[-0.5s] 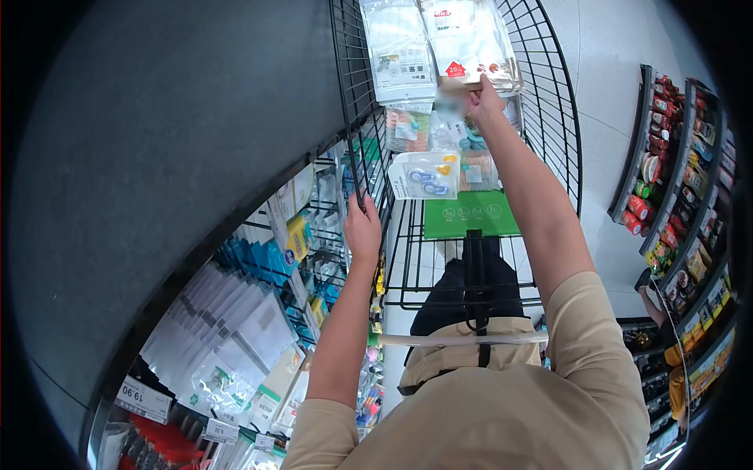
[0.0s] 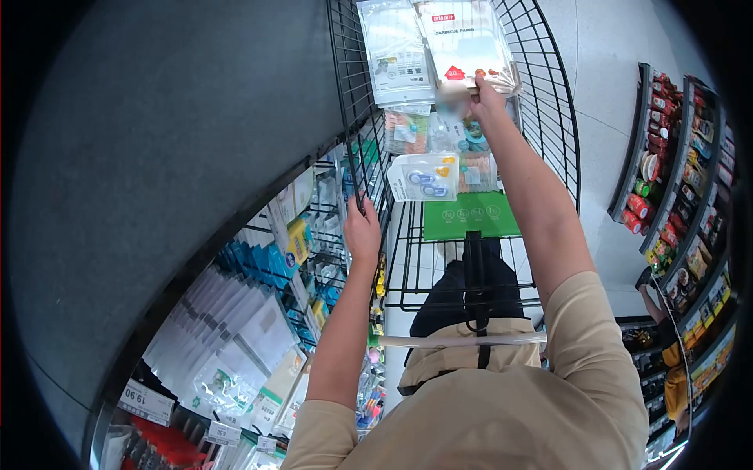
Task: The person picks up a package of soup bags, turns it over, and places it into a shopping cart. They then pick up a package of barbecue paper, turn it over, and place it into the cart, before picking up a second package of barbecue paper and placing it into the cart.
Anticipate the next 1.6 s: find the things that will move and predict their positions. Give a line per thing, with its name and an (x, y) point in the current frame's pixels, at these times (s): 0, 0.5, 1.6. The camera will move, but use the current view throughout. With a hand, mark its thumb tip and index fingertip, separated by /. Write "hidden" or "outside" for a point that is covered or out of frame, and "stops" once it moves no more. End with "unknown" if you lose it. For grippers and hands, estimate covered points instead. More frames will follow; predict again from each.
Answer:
barbecue paper packages: (467, 45) (472, 66) (453, 328)
left hand: (366, 200)/(361, 196) (365, 201)/(360, 197) (357, 346)/(382, 304)
right hand: (476, 74)/(476, 77) (484, 108)/(482, 108) (505, 354)/(501, 338)

